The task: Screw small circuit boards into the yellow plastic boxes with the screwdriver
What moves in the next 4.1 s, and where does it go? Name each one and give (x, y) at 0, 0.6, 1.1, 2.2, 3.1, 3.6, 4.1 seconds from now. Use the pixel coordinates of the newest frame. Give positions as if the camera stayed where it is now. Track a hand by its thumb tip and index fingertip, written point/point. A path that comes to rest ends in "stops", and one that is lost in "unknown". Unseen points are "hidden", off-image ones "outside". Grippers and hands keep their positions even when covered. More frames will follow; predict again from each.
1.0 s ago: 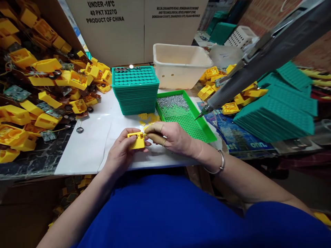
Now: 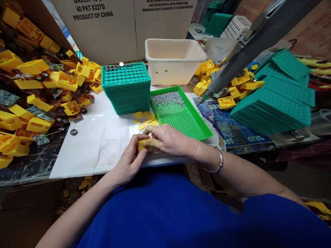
grey electric screwdriver: (248, 48) (248, 48) (214, 51) (214, 54) (207, 57) (230, 67) (220, 69)
yellow plastic box: (144, 145) (147, 142) (151, 141) (150, 139) (150, 139) hidden hidden
yellow plastic box: (71, 108) (71, 108) (71, 108) (71, 108) (71, 108) (71, 108) (78, 114)
small yellow battery cover: (143, 143) (147, 138) (152, 137) (150, 135) (150, 135) hidden hidden
left hand: (147, 148)/(149, 141) (154, 139)/(152, 138) (159, 136)/(156, 138) (153, 137)/(152, 132) (154, 137)/(154, 132) (64, 142)/(69, 142) (74, 121)/(73, 126)
right hand: (143, 143)/(144, 140) (224, 84)/(233, 62) (184, 69)/(179, 82) (163, 97)/(157, 100) (159, 105)/(160, 100) (216, 75)/(221, 61) unknown

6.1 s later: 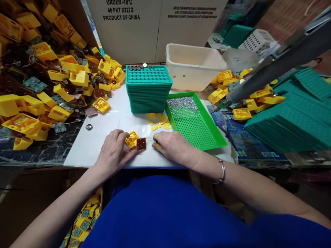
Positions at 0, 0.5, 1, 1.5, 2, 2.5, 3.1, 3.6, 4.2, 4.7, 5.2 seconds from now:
grey electric screwdriver: (274, 70) (274, 70) (274, 70) (274, 70) (274, 70) (274, 70) (274, 70) (274, 70) (274, 70) (274, 70) (273, 47)
yellow plastic box: (132, 140) (139, 140) (139, 148) (147, 145) (142, 141) (144, 143) (144, 136) (151, 145) (151, 142) (154, 142) (170, 141)
small circuit board with wired buzzer: (141, 144) (139, 130) (140, 134) (152, 133) (150, 128) (154, 131) (146, 154) (151, 145) (149, 142) (154, 142) (168, 142)
left hand: (135, 148)/(130, 137) (137, 137)/(139, 142) (145, 155)/(140, 146) (155, 154)/(150, 140) (151, 143)/(145, 134) (151, 145)/(146, 136) (151, 138)/(144, 130) (150, 143)/(153, 136) (151, 144)/(154, 133) (152, 142)/(155, 134) (169, 140)/(170, 134)
right hand: (155, 144)/(156, 143) (155, 143)/(158, 145) (158, 143)/(157, 146) (152, 149)/(151, 149) (156, 140)/(149, 138) (161, 138)/(149, 132) (154, 160)/(141, 151) (154, 143)/(150, 140) (152, 140)/(149, 140) (218, 114)/(214, 113) (220, 76)/(213, 75)

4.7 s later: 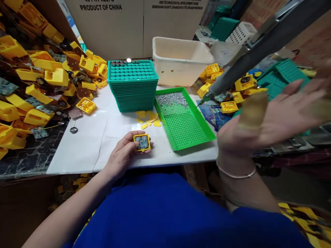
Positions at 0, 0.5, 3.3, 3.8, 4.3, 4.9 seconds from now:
grey electric screwdriver: (256, 55) (243, 41) (276, 39) stops
yellow plastic box: (142, 143) (157, 141) (136, 136) (138, 137) (130, 137) (132, 139)
small circuit board with wired buzzer: (142, 143) (158, 141) (133, 132) hidden hidden hidden
silver button battery: hidden hidden hidden (128, 61) (125, 100) hidden
left hand: (140, 143)/(144, 134) (158, 139)/(159, 133) (144, 133)/(141, 132) (137, 134)/(139, 129) (134, 145)/(129, 128) (143, 145)/(135, 129)
right hand: (201, 111)/(199, 109) (201, 71)/(196, 70) (281, 113)/(261, 43) (136, 62)/(131, 64) (126, 97)/(126, 100) (134, 138)/(135, 138)

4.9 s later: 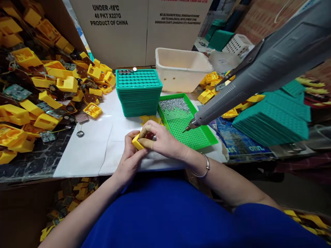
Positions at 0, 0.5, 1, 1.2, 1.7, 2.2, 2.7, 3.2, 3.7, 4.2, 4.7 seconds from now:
yellow plastic box: (138, 142) (137, 144) (137, 145) (135, 143) (142, 143) (141, 145) (127, 147) (132, 146) (134, 144) (141, 147) (145, 144)
small yellow battery cover: hidden hidden hidden hidden hidden hidden (147, 131) (147, 130) (145, 135) (147, 141) (145, 142)
silver button battery: (134, 69) (134, 69) (134, 70) (136, 87) (142, 134) hidden hidden hidden hidden hidden hidden
left hand: (149, 148)/(140, 133) (139, 139)/(138, 135) (139, 140)/(138, 137) (138, 140)/(136, 136) (147, 149)/(141, 135) (149, 150)/(145, 139) (130, 143)/(131, 139) (134, 142)/(134, 138) (135, 140)/(136, 137) (144, 143)/(146, 140) (150, 147)/(149, 137)
right hand: (139, 141)/(141, 141) (151, 66)/(144, 61) (135, 69)/(134, 71) (137, 97)/(135, 99) (145, 138)/(140, 135) (141, 144)/(141, 131) (149, 130)/(151, 133) (149, 131)/(148, 131) (146, 135)/(146, 135) (151, 144)/(148, 145) (150, 143)/(149, 140)

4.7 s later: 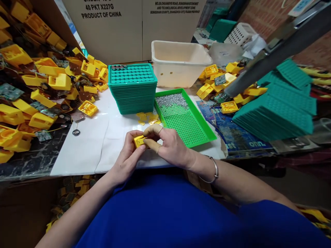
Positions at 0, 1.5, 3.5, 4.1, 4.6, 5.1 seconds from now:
grey electric screwdriver: (269, 59) (227, 56) (269, 85) (256, 75) (246, 67) (246, 67)
yellow plastic box: (139, 142) (154, 141) (131, 156) hidden hidden hidden
yellow plastic box: (88, 109) (88, 109) (88, 109) (91, 112) (117, 157) (119, 152)
small yellow battery cover: (140, 140) (154, 137) (131, 150) hidden hidden hidden
left hand: (144, 145)/(143, 135) (161, 137)/(157, 138) (135, 147)/(136, 151) (98, 116)/(96, 117) (119, 165)/(116, 170) (123, 158)/(118, 165)
right hand: (145, 141)/(143, 137) (198, 71)/(193, 70) (232, 93)/(181, 99) unknown

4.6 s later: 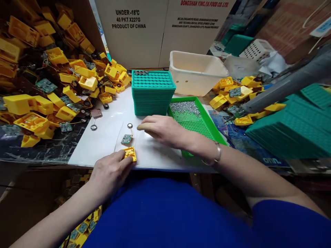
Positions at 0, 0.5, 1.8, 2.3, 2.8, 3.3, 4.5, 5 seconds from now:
yellow plastic box: (130, 154) (132, 149) (144, 138) (150, 139) (146, 139) (148, 140) (150, 137) (151, 142)
small circuit board with wired buzzer: (126, 140) (128, 136) (148, 128) (151, 128) (155, 129) (163, 142) (159, 146) (154, 154)
left hand: (132, 161)/(128, 166) (136, 156)/(130, 162) (147, 147)/(142, 135) (158, 144)/(149, 134) (149, 142)/(146, 132) (155, 143)/(149, 133) (153, 138)/(150, 132) (156, 145)/(155, 136)
right hand: (145, 130)/(136, 132) (144, 137)/(146, 135) (150, 139)/(146, 136) (155, 142)/(156, 145) (165, 140)/(159, 136) (167, 138)/(160, 138) (162, 152)/(162, 148) (160, 155)/(156, 154)

